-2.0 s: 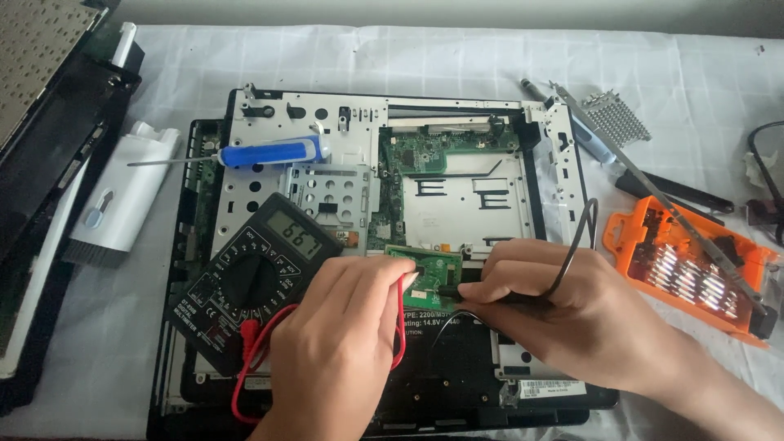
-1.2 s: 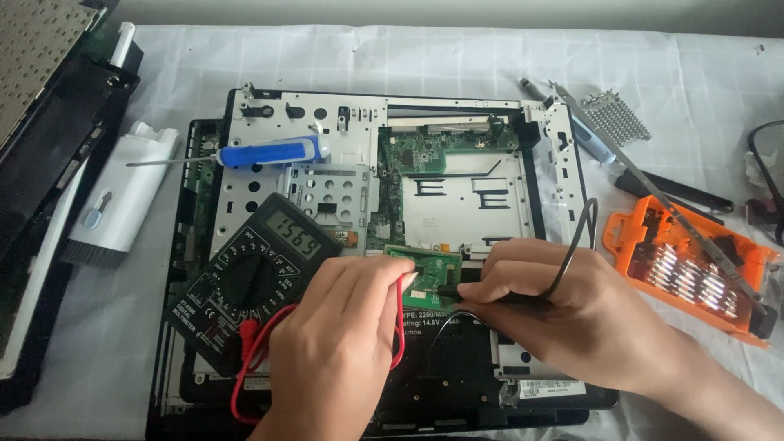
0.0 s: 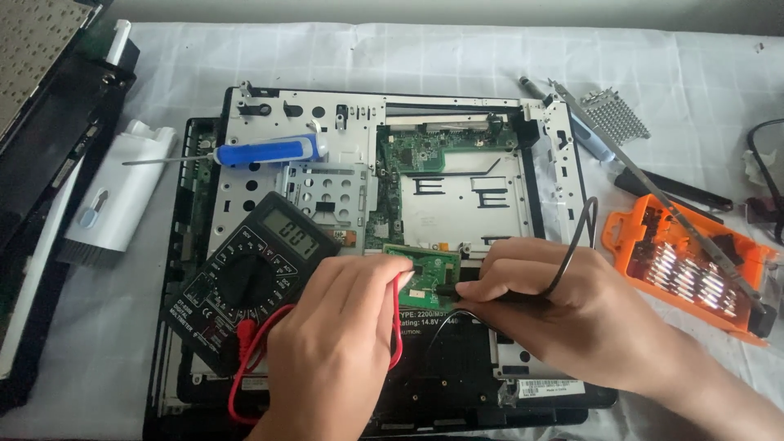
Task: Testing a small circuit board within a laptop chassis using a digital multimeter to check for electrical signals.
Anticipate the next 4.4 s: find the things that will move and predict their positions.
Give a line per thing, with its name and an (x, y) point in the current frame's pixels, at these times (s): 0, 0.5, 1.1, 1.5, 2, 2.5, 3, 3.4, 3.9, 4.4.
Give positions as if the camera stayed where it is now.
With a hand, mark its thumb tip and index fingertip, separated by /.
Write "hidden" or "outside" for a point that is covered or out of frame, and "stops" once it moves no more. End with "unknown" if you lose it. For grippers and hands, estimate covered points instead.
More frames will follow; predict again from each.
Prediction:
left hand: (395, 276)/(402, 269) (370, 284)/(396, 282) (387, 279)/(397, 284) (386, 283)/(399, 287) (396, 277)/(399, 266) stops

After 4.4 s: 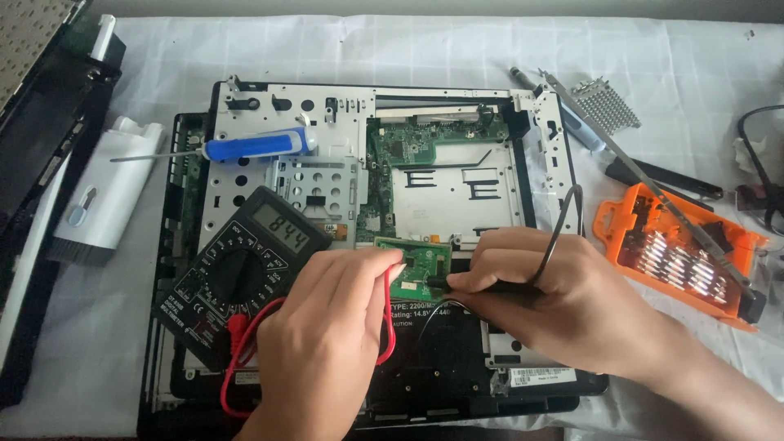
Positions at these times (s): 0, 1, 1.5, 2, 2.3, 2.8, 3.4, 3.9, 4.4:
black multimeter probe: (488, 287) (487, 288) (488, 287) (491, 268) stops
left hand: (387, 267)/(392, 259) (390, 268)/(392, 260) (390, 272)/(391, 257) (389, 269)/(387, 257) (393, 273)/(387, 260) (398, 276)/(395, 263) (399, 277)/(395, 269) (402, 274)/(404, 269) (403, 276)/(405, 268)
right hand: (455, 294)/(464, 298) (454, 295)/(470, 301) (454, 296)/(468, 299) (454, 284)/(453, 266) (456, 282)/(452, 266) stops

